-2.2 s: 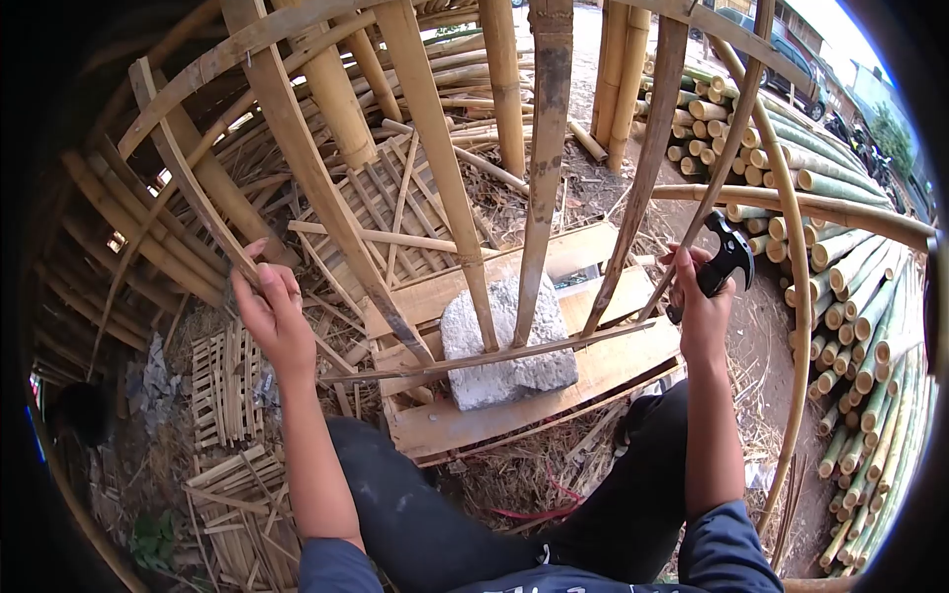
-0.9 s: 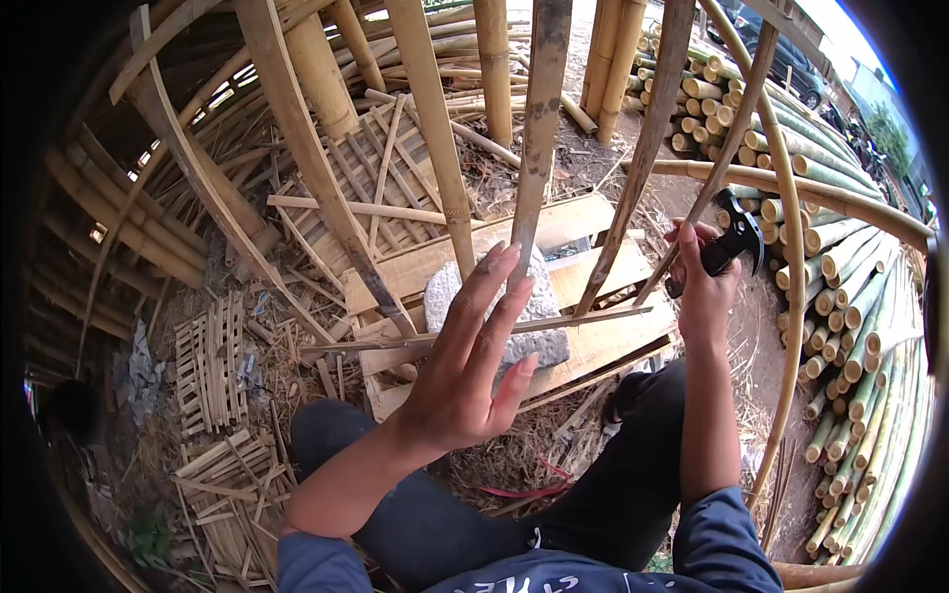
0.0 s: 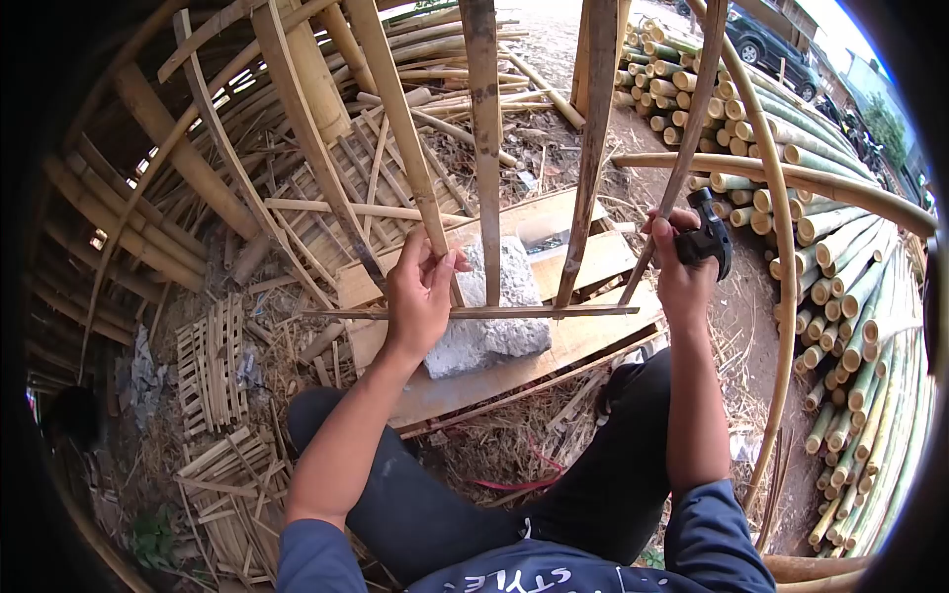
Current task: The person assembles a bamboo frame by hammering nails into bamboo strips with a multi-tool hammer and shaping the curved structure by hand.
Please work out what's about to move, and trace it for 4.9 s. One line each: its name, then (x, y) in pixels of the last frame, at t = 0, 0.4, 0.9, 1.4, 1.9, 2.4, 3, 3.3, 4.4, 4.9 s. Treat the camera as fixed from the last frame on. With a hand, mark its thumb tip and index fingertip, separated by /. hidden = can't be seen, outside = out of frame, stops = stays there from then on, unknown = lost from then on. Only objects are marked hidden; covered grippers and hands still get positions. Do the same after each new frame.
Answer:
bamboo slat frame: (406, 133) (409, 146) (400, 142) (422, 149) (440, 163) (429, 169) (397, 169) (372, 169) (388, 137) (428, 143)
black multi-tool hammer: (703, 240) (707, 245) (717, 243) (717, 244) (716, 241) (719, 249) (721, 253) (722, 254) (718, 253) (712, 245)
left hand: (455, 252)/(449, 221) (450, 255)/(444, 221) (451, 266)/(437, 229) (446, 273)/(393, 217) (514, 263)/(499, 204) (515, 268)/(506, 217) (531, 279)/(520, 240) (533, 269)/(532, 246) (401, 334)/(306, 306) (260, 237)/(283, 225)
right hand: (656, 222)/(651, 216) (664, 226)/(661, 221) (677, 224)/(672, 220) stops

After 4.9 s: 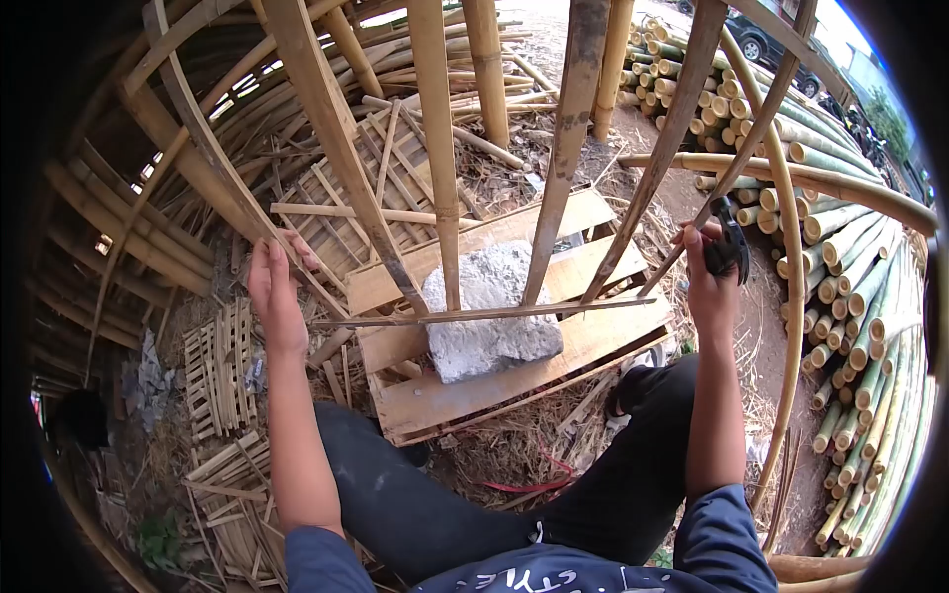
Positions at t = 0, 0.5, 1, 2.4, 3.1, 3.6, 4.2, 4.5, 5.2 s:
black multi-tool hammer: (724, 249) (722, 243) (719, 236) stops
left hand: (270, 245)/(292, 232) (251, 244)/(283, 264) stops
right hand: (690, 232)/(684, 227) (686, 224)/(681, 219) (685, 213)/(677, 207) stops

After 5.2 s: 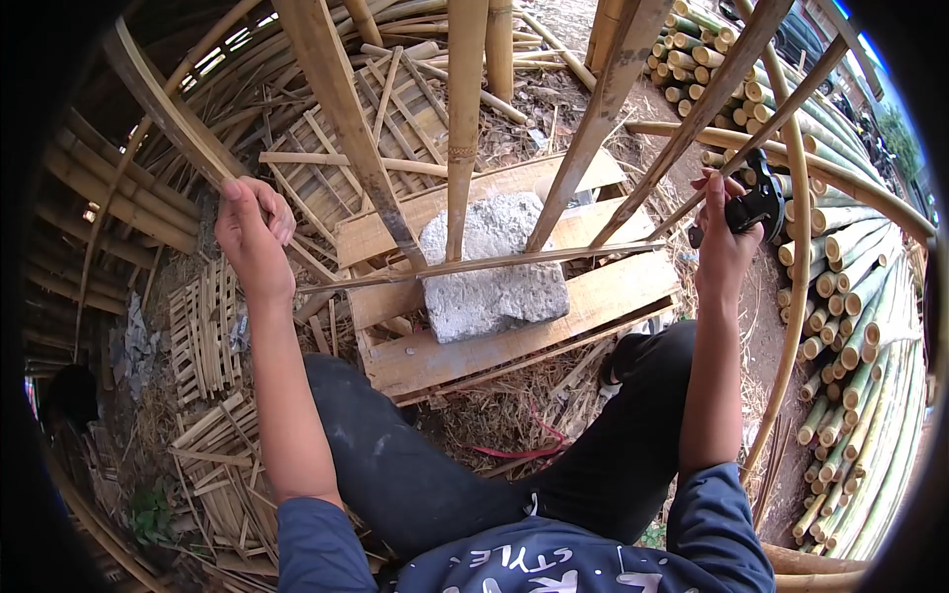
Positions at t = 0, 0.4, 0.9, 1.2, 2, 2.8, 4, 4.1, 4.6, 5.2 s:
bamboo slat frame: (464, 101) (468, 102) (462, 102) (471, 107) (472, 113) (471, 117) (470, 124) stops

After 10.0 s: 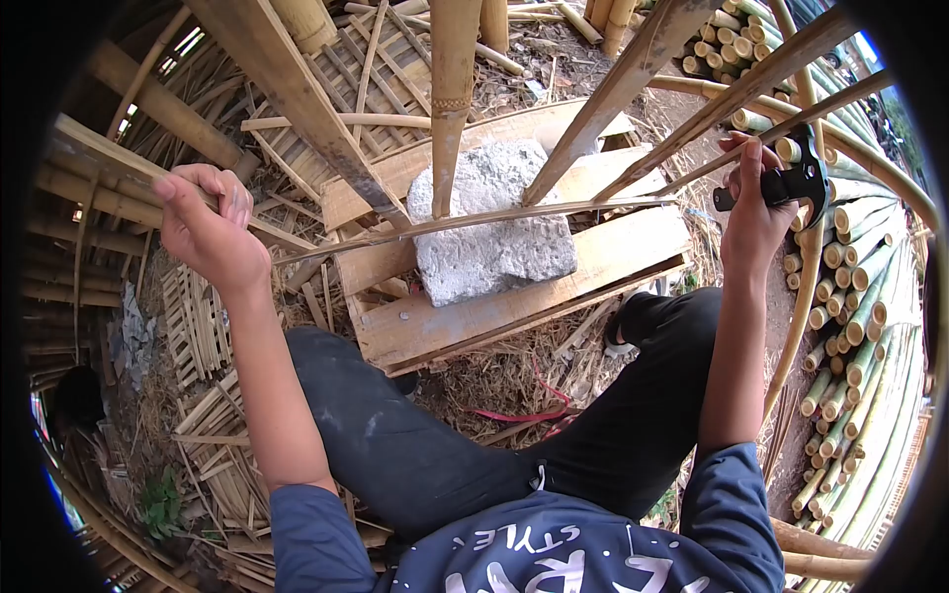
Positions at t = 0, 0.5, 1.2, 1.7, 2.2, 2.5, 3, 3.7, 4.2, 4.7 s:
bamboo slat frame: (451, 74) (450, 75) (450, 80) (451, 85) (452, 86) (452, 87) (450, 95) (450, 100) (450, 103) (433, 5)
black multi-tool hammer: (786, 184) (785, 182) (786, 181) (785, 182) (785, 182) (785, 181) (785, 181) (784, 182) (785, 181) (816, 159)
right hand: (749, 141)/(734, 134) (749, 141)/(731, 136) (750, 141)/(734, 136) (750, 142)/(734, 137) (751, 141)/(735, 137) (751, 142)/(735, 137) (751, 141)/(734, 137) (751, 141)/(734, 136) (751, 141)/(734, 136) (775, 114)/(763, 112)

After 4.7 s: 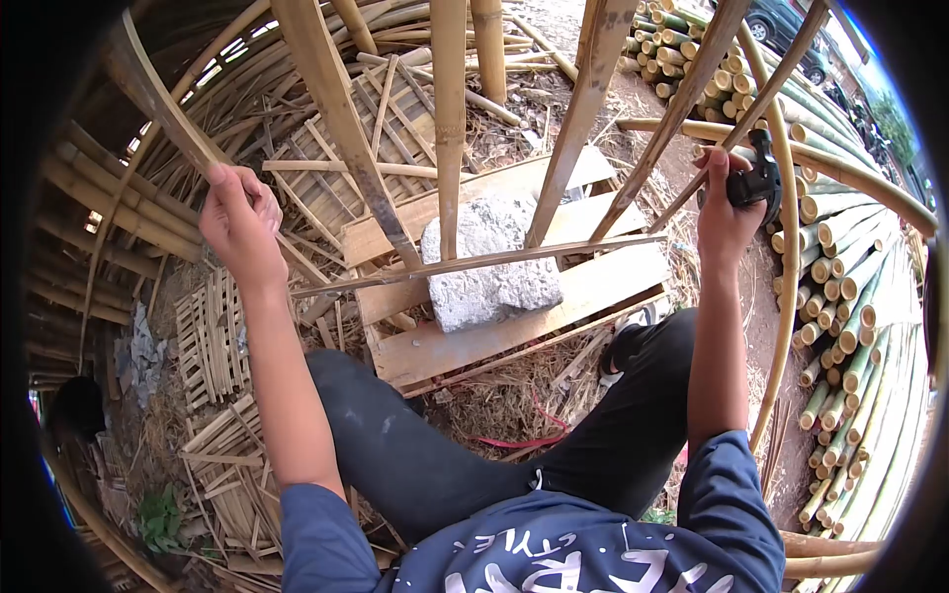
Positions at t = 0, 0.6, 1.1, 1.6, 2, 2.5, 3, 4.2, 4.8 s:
bamboo slat frame: (449, 104) (453, 188) (467, 210) (462, 201) (465, 207) (464, 205) (463, 203) stops
black multi-tool hammer: (753, 181) (717, 144) (644, 166) (631, 140) (621, 152) (623, 158) (623, 157) (670, 163) (557, 325)
left hand: (216, 165)/(254, 192) (279, 131)/(290, 169) (354, 202)/(357, 229) (357, 180)/(361, 205) stops
right hand: (714, 150)/(706, 150) (680, 146)/(679, 157) (617, 182)/(628, 196) (603, 156)/(617, 173) (598, 168)/(612, 184) (598, 168)/(611, 186) (599, 166)/(614, 188) (648, 161)/(663, 170) (554, 331)/(567, 293)

